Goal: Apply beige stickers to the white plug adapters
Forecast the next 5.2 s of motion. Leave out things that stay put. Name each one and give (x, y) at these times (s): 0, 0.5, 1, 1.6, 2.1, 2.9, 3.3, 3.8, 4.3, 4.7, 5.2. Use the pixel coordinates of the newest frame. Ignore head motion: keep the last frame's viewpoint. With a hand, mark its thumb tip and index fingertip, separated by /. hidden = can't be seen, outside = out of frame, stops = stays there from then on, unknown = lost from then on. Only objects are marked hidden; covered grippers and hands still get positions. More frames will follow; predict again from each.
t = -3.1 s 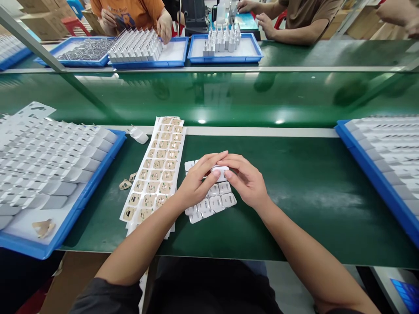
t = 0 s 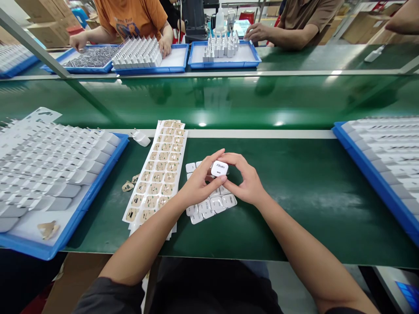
left hand: (226, 177)/(225, 150) (226, 176)/(225, 150) (225, 176)/(225, 150) (216, 165)/(223, 158) (215, 163)/(221, 159) (209, 157)/(221, 158) (212, 159)/(222, 158) (211, 158)/(221, 156) (212, 158)/(223, 157) (215, 161)/(223, 156) (218, 162)/(225, 155)

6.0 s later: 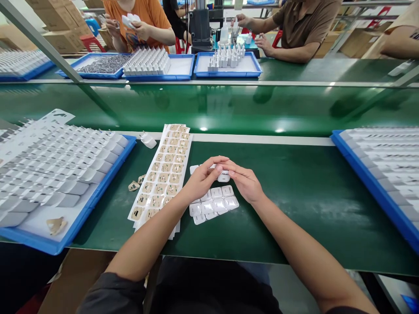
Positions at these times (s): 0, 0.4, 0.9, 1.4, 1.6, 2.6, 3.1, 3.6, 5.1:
white plug adapter with label: (223, 175) (218, 173) (217, 175) (207, 174) (176, 180) (136, 172) (139, 154) (144, 152) (134, 147)
left hand: (223, 167)/(228, 160) (215, 160)/(224, 160) (233, 184)/(228, 160) (221, 183)/(211, 160) (203, 197)/(180, 172) (144, 176)/(131, 162) (127, 144)/(136, 148) (140, 142)/(146, 144) (136, 148)/(133, 134)
right hand: (229, 172)/(220, 166) (221, 176)/(215, 164) (217, 182)/(217, 167) (212, 198)/(217, 178) (188, 233)/(178, 213) (183, 241)/(168, 226) (183, 241)/(171, 224) (185, 240)/(170, 224) (190, 213)/(183, 204)

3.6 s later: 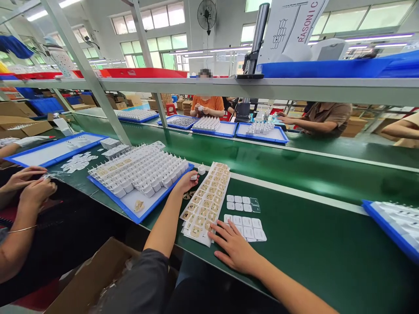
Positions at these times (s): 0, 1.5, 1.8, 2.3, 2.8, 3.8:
left hand: (197, 170)/(199, 172) (199, 172)/(198, 164) (201, 197)/(205, 192) (191, 225)/(192, 215) (155, 211)/(156, 201) (148, 214)/(154, 204)
right hand: (216, 254)/(206, 235) (225, 229)/(219, 221) (210, 229)/(205, 222) (203, 228)/(201, 215) stops

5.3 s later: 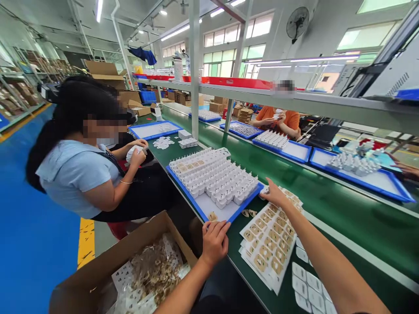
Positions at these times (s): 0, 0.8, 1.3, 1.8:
white plug adapter with label: (264, 190) (212, 167) (184, 155) (184, 155)
blue tray of white adapters: (215, 183) (215, 183) (215, 183) (204, 179)
right hand: (262, 193)/(265, 177) (184, 148)/(187, 144) unknown

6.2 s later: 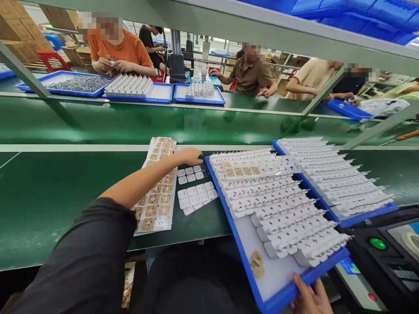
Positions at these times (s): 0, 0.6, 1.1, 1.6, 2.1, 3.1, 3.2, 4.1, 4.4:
small clear sheet of white labels: (192, 174) (201, 175) (204, 186) (199, 184) (198, 185) (198, 186) (197, 185) (198, 172) (201, 191)
left hand: (208, 164)/(204, 157) (201, 186)/(202, 171) (198, 194)/(203, 184) (199, 194)/(199, 184) (200, 188)/(198, 183) (201, 193)/(202, 194) (202, 196)/(202, 198) (195, 179)/(195, 177) (206, 195)/(203, 187)

